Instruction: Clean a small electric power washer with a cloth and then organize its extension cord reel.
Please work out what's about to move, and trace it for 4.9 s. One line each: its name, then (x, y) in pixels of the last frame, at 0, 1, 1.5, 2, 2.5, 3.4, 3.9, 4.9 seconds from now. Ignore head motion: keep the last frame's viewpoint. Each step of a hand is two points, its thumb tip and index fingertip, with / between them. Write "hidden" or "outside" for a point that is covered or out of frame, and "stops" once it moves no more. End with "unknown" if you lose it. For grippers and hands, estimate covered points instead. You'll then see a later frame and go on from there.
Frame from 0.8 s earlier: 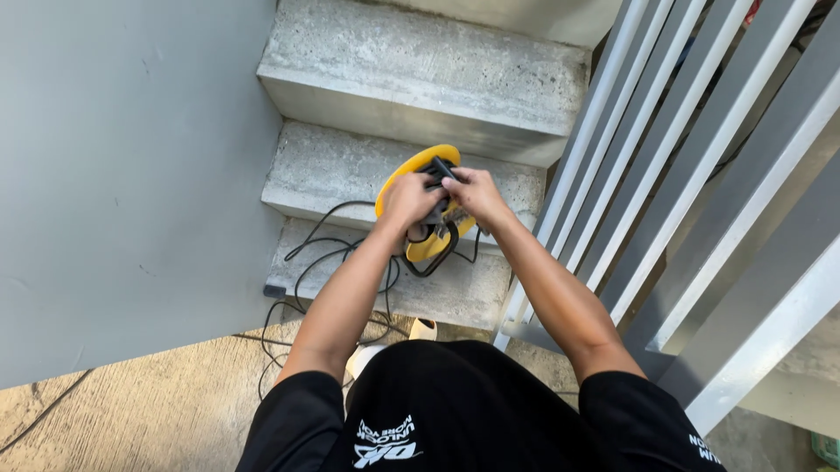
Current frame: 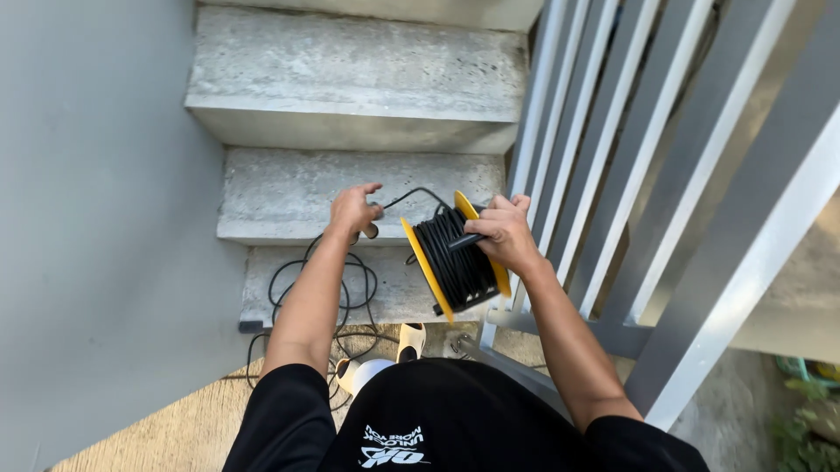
yellow extension reel with black cord: (455, 257) (474, 264) (441, 205) (428, 199) (398, 182) (338, 180) (350, 165) (350, 165)
gray cloth: (369, 227) (316, 176) (267, 277) (258, 295) (302, 270) (314, 238) (304, 218) (315, 206)
left hand: (380, 210)/(379, 185) (333, 169)/(327, 167) (221, 265)/(223, 264) (214, 276)/(220, 275) (286, 220)/(289, 221) (311, 200)/(309, 203) (307, 194)/(300, 185) (321, 176)/(314, 175)
right hand: (468, 233)/(470, 234) (490, 253)/(491, 256) (463, 187)/(463, 189) (438, 171)/(428, 170) (417, 164)/(409, 162) (346, 160)/(331, 152) (377, 205)/(376, 208) (372, 238)/(371, 234)

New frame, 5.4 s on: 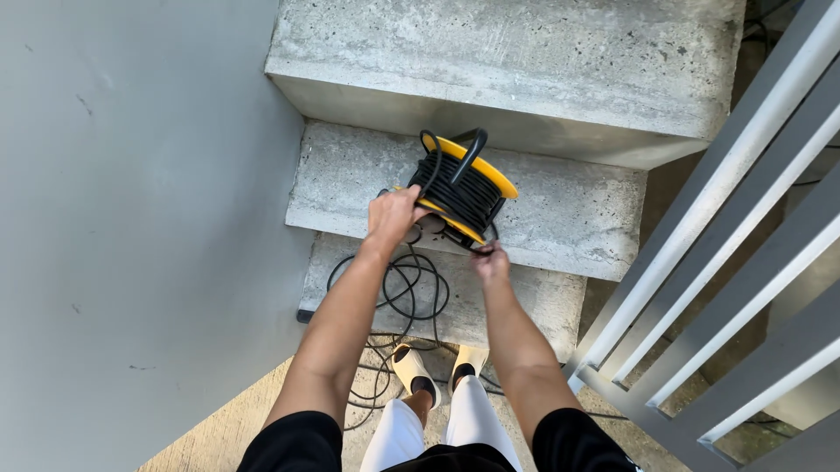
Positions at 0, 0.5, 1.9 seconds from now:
yellow extension reel with black cord: (462, 191) (442, 205) (466, 220)
left hand: (426, 208)/(414, 197) (407, 233)/(398, 215) (494, 248)/(473, 253)
right hand: (499, 238)/(491, 241) (514, 215)/(515, 206) (501, 234)/(512, 227)

